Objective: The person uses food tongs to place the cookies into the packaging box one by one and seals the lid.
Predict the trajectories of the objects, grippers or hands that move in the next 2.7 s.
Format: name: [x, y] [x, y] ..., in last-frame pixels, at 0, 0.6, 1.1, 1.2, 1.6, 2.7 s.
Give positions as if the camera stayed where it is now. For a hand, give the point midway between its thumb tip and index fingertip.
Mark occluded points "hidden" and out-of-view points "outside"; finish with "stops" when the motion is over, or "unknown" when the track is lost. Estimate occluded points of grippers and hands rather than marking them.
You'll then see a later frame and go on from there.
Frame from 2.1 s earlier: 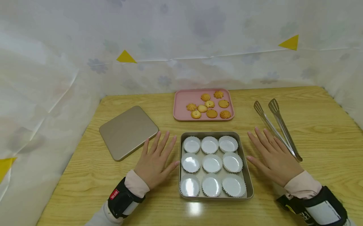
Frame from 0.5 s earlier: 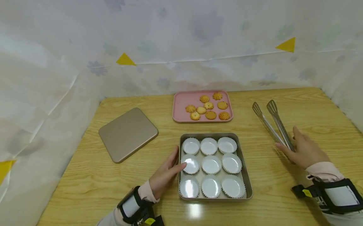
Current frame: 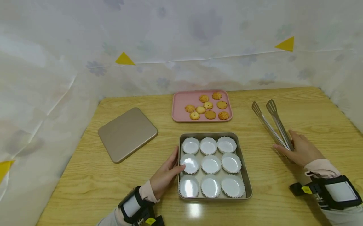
metal food tongs: [276, 127] [275, 127] [273, 123] [270, 116] [244, 103] [220, 101]
right hand: [281, 139] [280, 140] [283, 133] [281, 127] [256, 110] [233, 108]

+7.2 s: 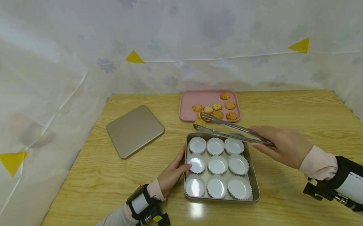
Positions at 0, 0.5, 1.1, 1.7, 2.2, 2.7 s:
metal food tongs: [234, 131] [232, 143] [231, 147] [229, 147] [227, 146] [231, 141]
golden swirl cookie: [200, 124] [196, 136] [197, 143] [197, 145] stops
right hand: [251, 138] [249, 149] [246, 153] [245, 153] [244, 151] [248, 145]

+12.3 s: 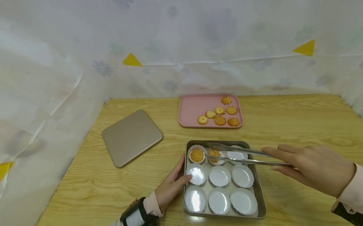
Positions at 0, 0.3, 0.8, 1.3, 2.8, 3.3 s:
metal food tongs: [250, 156] [250, 156] [251, 156] [258, 130] [247, 102] [246, 102]
right hand: [270, 161] [268, 161] [269, 161] [277, 135] [260, 108] [260, 109]

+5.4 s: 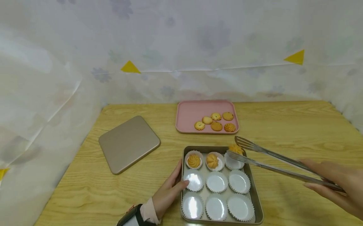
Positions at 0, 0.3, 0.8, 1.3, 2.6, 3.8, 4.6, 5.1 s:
metal food tongs: [284, 165] [278, 168] [271, 169] [270, 169] [271, 140] [254, 118] stops
star-edged golden cookie: [235, 151] [234, 157] [235, 160] [234, 161] stops
right hand: [304, 170] [296, 176] [293, 177] [290, 176] [291, 146] [269, 122] [266, 123] [268, 124]

